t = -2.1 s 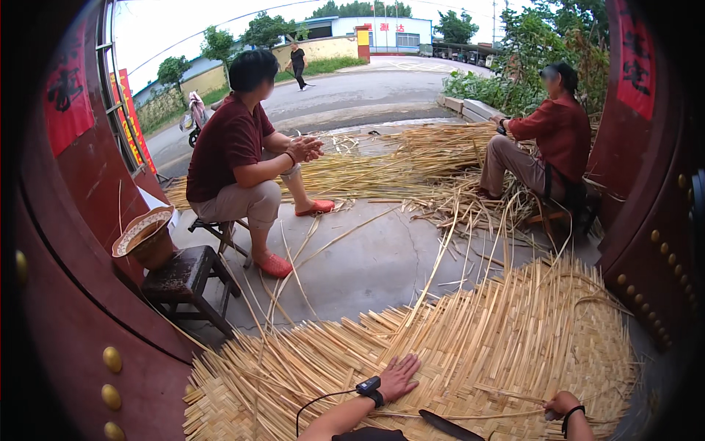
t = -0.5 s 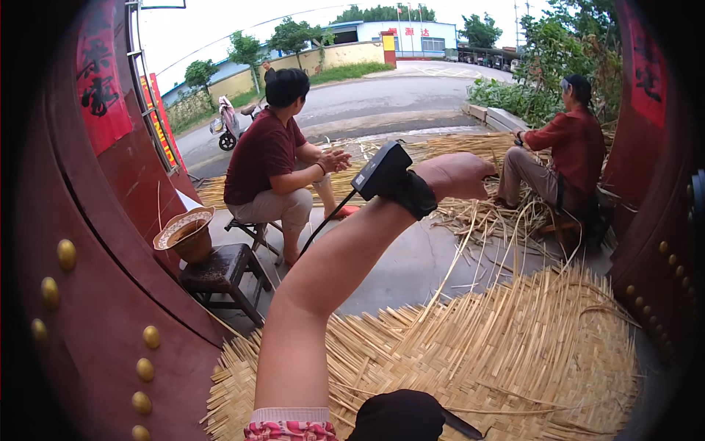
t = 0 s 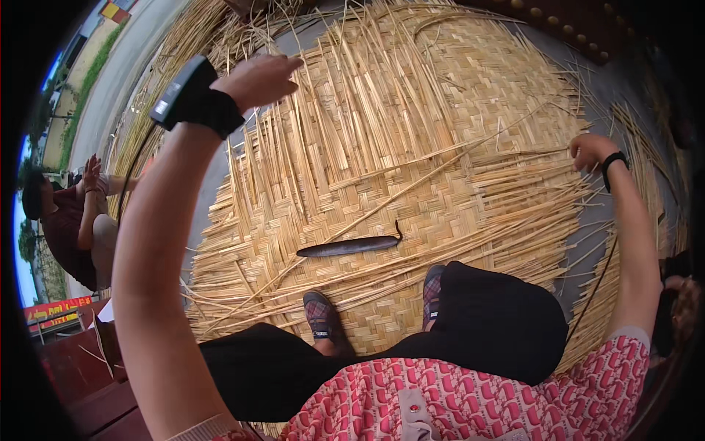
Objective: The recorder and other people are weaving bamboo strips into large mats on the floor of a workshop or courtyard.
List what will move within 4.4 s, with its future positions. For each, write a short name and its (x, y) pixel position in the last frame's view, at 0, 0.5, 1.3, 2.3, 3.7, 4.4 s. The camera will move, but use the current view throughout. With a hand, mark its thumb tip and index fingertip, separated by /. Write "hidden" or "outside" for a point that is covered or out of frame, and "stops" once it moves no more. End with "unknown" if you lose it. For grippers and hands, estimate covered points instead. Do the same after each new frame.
flat bamboo weaving strip: (386, 169) (259, 173) (246, 154) (340, 195) (314, 202) (350, 182)
bunch of flat bamboo strips: hidden (382, 117) (371, 98) (347, 113) (366, 128) (366, 128)
left hand: (295, 86)/(299, 61) (309, 170)/(315, 175) (308, 168)/(312, 164) (346, 198)/(340, 191) (308, 219)/(282, 198) (339, 210)/(333, 188)
right hand: (577, 171)/(578, 157) (375, 169)/(377, 169) (346, 170)/(343, 164) (343, 166)/(337, 162) (383, 169)/(384, 165) (407, 167)/(408, 167)

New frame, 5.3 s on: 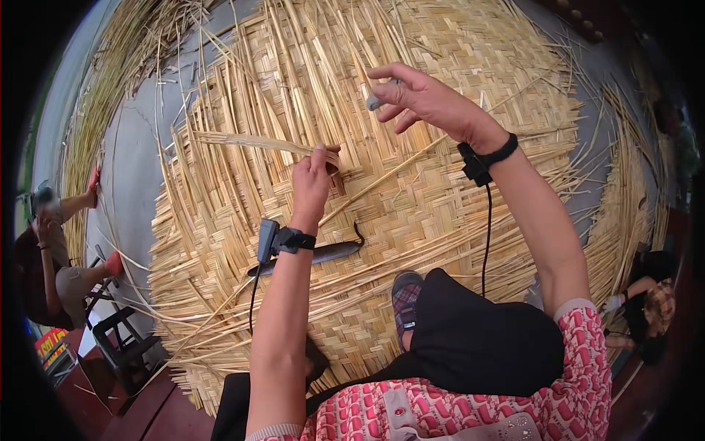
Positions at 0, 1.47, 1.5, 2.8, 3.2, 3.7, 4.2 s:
flat bamboo weaving strip: (281, 144) (394, 159) (398, 158) (430, 150) (434, 153) (418, 153) hidden
wide band of bamboo strips: hidden hidden hidden (405, 84) (405, 84) (426, 73) (408, 97)
left hand: (321, 147)/(338, 154) (357, 179)/(345, 159) (364, 189)/(352, 167) (415, 146)/(423, 128) (414, 159)/(422, 149) (414, 150)/(410, 147) (410, 169)/(385, 147)
right hand: (375, 102)/(365, 91) (427, 143)/(421, 137) (441, 136)/(431, 129) (459, 123)/(454, 114) (438, 123)/(432, 120) (428, 143)/(418, 129) (447, 138)/(449, 134)

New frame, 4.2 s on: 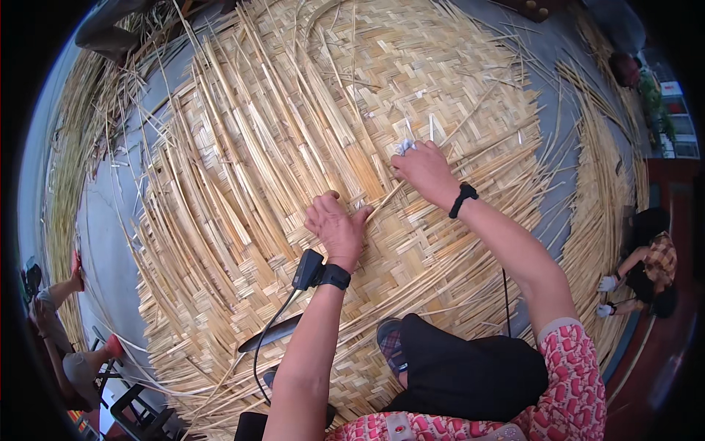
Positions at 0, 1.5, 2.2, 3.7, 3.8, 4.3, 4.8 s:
long thin bamboo strip: (388, 198) (388, 198) (388, 198) (385, 244) (389, 289) (309, 258) (313, 268)
left hand: (368, 211)/(337, 195) (372, 232)/(376, 210) (378, 275)/(370, 249) (393, 307)/(410, 285) (322, 279)/(375, 251) (231, 282)/(238, 256) (292, 278)/(286, 264)
right hand: (399, 170)/(401, 165) (402, 168)/(408, 166) (397, 164)/(385, 155) (442, 184)/(434, 196) (440, 218)/(434, 236) (479, 168)/(473, 171) (350, 262)/(344, 249)

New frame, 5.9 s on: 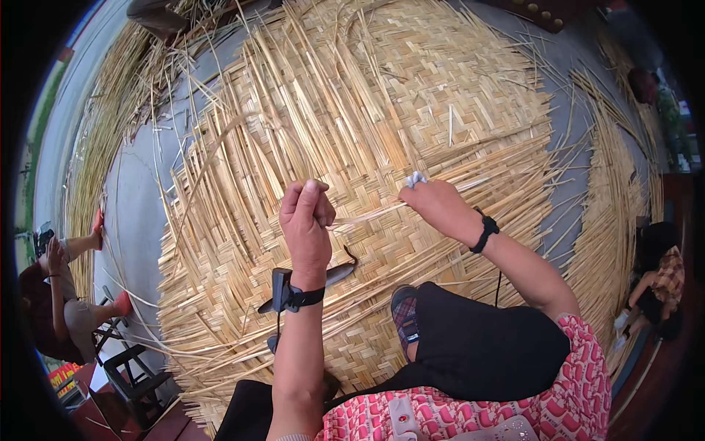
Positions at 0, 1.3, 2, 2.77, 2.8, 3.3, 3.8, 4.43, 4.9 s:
long thin bamboo strip: (363, 216) (345, 146) (333, 164) (343, 158) (343, 158) (339, 153) (360, 174) (354, 176) (298, 210)
left hand: (308, 185)/(323, 184) (313, 121)/(339, 127) (244, 193)/(243, 191) (308, 158)/(309, 161) (308, 157)/(309, 161) (303, 155)/(300, 157) (301, 188)/(293, 190) (310, 186)/(306, 187) (248, 200)/(255, 197)
right hand: (414, 202)/(412, 196) (386, 107)/(374, 110) (406, 127)/(404, 130) (406, 141)/(405, 140) (406, 141)/(406, 141) (401, 138)/(405, 133) (426, 152)/(433, 146) (409, 151)/(417, 148) (372, 164)/(367, 152)

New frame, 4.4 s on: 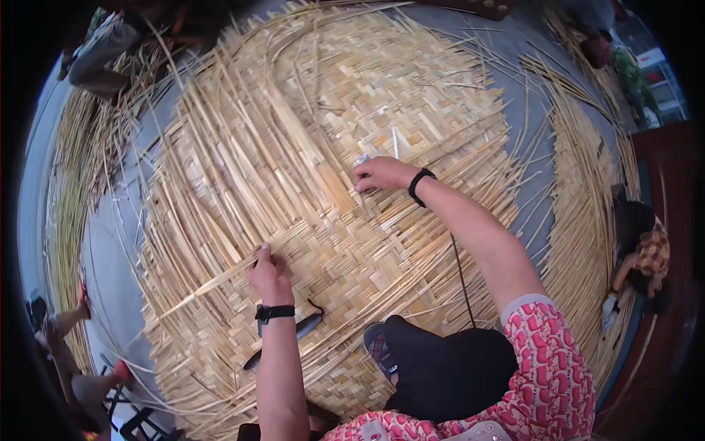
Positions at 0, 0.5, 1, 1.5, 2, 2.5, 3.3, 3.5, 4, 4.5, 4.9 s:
long thin bamboo strip: (308, 224) (264, 265) (272, 170) (283, 161) (295, 245) (236, 192) (240, 287) (187, 309) (186, 314) (191, 311) (195, 298)
narrow bunch of bamboo strips: hidden hidden hidden hidden hidden hidden hidden hidden hidden (190, 255) (194, 224)
left hand: (266, 244)/(263, 245) (211, 272)/(216, 267) (257, 210)/(262, 207) (284, 231)/(279, 225) (271, 263)/(267, 261) (242, 241)/(243, 239) (225, 325)/(224, 307) (125, 438)/(126, 438) (220, 313)/(227, 312) (222, 307)/(224, 297) (240, 309)/(238, 300)
right hand: (358, 189)/(366, 183) (320, 215)/(313, 203) (301, 234)/(310, 231) (305, 241)/(314, 237) (302, 232)/(296, 228) (272, 259)/(271, 255) (292, 260)/(273, 252) (286, 268)/(274, 261) (462, 357)/(433, 314) (243, 278)/(230, 271) (241, 272)/(245, 270)

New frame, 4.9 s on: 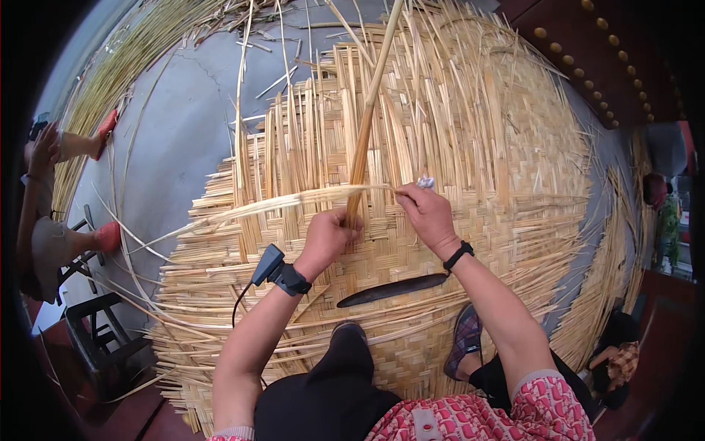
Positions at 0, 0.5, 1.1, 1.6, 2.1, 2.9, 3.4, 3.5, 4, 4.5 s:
long thin bamboo strip: (308, 195) (450, 139) (378, 212) (278, 187) (395, 116) (319, 190) (317, 194) (319, 193) (272, 213) (236, 238)
narrow bunch of bamboo strips: (367, 121) (349, 142) (332, 144) (348, 145) (365, 153) (342, 116) (326, 112) (321, 105) (338, 111) (324, 111)
left hand: (355, 233)/(359, 223) (342, 156)/(371, 169) (328, 223)/(325, 204) (285, 174)/(286, 169) (309, 187)/(306, 175) (300, 184)/(306, 176) (296, 180)/(303, 174) (295, 181)/(304, 173) (276, 218)/(276, 209) (286, 253)/(282, 253)
right hand: (401, 197)/(403, 197) (409, 204)/(414, 205) (395, 194)/(386, 184) (334, 220)/(328, 214) (356, 223)/(351, 214) (324, 185)/(330, 178) (322, 189)/(319, 180) (323, 192)/(318, 181) (329, 187)/(337, 178) (330, 183)/(332, 175)

